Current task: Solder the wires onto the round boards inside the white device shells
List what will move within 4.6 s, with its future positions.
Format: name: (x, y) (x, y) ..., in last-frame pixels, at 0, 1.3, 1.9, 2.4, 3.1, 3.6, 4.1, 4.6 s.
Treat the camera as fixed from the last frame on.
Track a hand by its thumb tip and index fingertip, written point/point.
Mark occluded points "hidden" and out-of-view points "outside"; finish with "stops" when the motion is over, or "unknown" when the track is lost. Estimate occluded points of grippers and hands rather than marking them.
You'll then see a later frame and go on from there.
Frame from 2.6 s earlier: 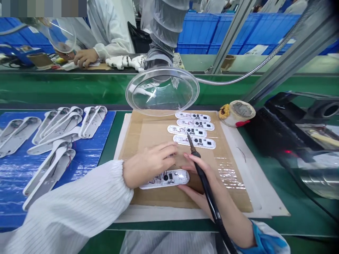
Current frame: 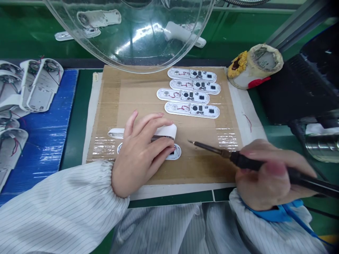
black soldering iron: (260, 166) (232, 168) (244, 168) (243, 169) (241, 171) (289, 149) (318, 111) (243, 182)
white oval circuit board panel: (150, 151) (145, 152) (146, 152) (145, 152) (145, 151) (145, 152) (143, 153) (142, 152)
white plastic device shell: (147, 132) (136, 139) (136, 141) (135, 141) (137, 140) (136, 140) (133, 143) (132, 144)
left hand: (172, 145)/(172, 148) (163, 154)/(163, 156) (164, 152)/(163, 156) (165, 153)/(163, 157) (164, 153)/(163, 157) (163, 154)/(165, 157) (165, 156)/(170, 158) (161, 159)/(164, 161)
right hand: (276, 159)/(250, 149) (195, 155)/(205, 129) (229, 158)/(220, 159) unknown

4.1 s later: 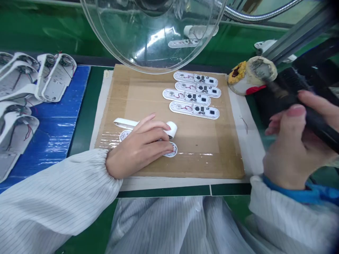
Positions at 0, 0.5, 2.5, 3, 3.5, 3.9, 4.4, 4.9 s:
black soldering iron: (302, 114) (238, 171) (220, 150) (202, 166) (191, 178) (221, 148) (205, 155) (249, 153)
white oval circuit board panel: (149, 145) (148, 144) (86, 22) stops
white oval circuit board panel: (194, 110) (194, 110) (182, 131) (188, 129) (188, 129) (179, 128) (157, 145) (152, 144)
white plastic device shell: (58, 78) (58, 78) (63, 87) (168, 156) (149, 171) (120, 177) (151, 126) (152, 126)
left hand: (168, 149)/(173, 152) (165, 151)/(167, 154) (78, 60)/(74, 65) (145, 136)/(156, 133) (125, 112)/(134, 111) (158, 135)/(167, 135) (171, 136)/(173, 141) (171, 141)/(173, 143)
right hand: (289, 110)/(303, 94) (231, 160)/(216, 161) (206, 141)/(202, 123) (175, 163)/(179, 135) (158, 218)/(177, 154) (195, 140)/(204, 114) (176, 154)/(193, 121) (252, 143)/(233, 144)

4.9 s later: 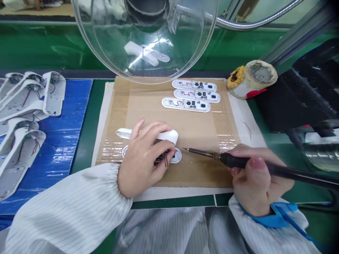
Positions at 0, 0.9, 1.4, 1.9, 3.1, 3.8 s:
black soldering iron: (252, 164) (246, 166) (242, 167) (250, 170) (249, 165) (240, 177)
left hand: (172, 150)/(174, 153) (171, 150)/(171, 152) (173, 149)/(173, 152) (173, 149)/(173, 152) (165, 158)/(166, 161) (164, 158)/(166, 164)

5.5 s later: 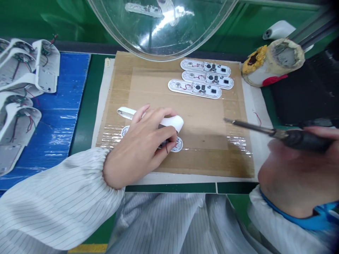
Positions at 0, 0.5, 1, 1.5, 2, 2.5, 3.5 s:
black soldering iron: hidden (335, 119) outside (260, 163) (254, 162) (252, 163) (259, 169)
left hand: (170, 140)/(173, 144) (167, 147)/(182, 146) (167, 152)/(180, 152) (168, 149)/(178, 148) (173, 146)/(174, 147) (172, 142)/(173, 148) (172, 141)/(174, 147)

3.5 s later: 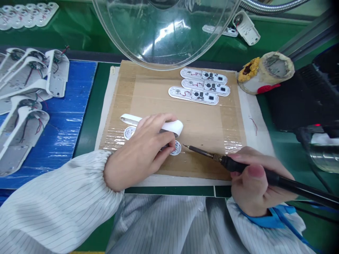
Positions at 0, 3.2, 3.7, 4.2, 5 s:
black soldering iron: (252, 171) hidden hidden (301, 145) (253, 153)
white oval circuit board panel: (153, 141) hidden hidden hidden outside
white plastic device shell: (155, 125) hidden hidden hidden outside
bunch of three oval circuit panels: hidden hidden outside (168, 145) (189, 128)

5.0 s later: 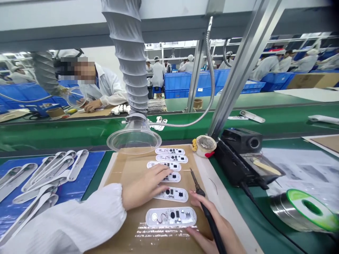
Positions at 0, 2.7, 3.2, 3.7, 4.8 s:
black soldering iron: (208, 215) hidden (205, 193) (184, 215) hidden
bunch of three oval circuit panels: (168, 194) (162, 190) stops
white oval circuit board panel: (171, 217) (171, 196) (174, 212) (172, 209) hidden
pair of oval circuit panels: hidden (119, 134) (107, 170) (122, 173) (119, 167)
left hand: (167, 188)/(174, 173) (125, 131)/(124, 132) (117, 170)/(115, 168) (129, 168)/(133, 161) (96, 150)/(95, 150)

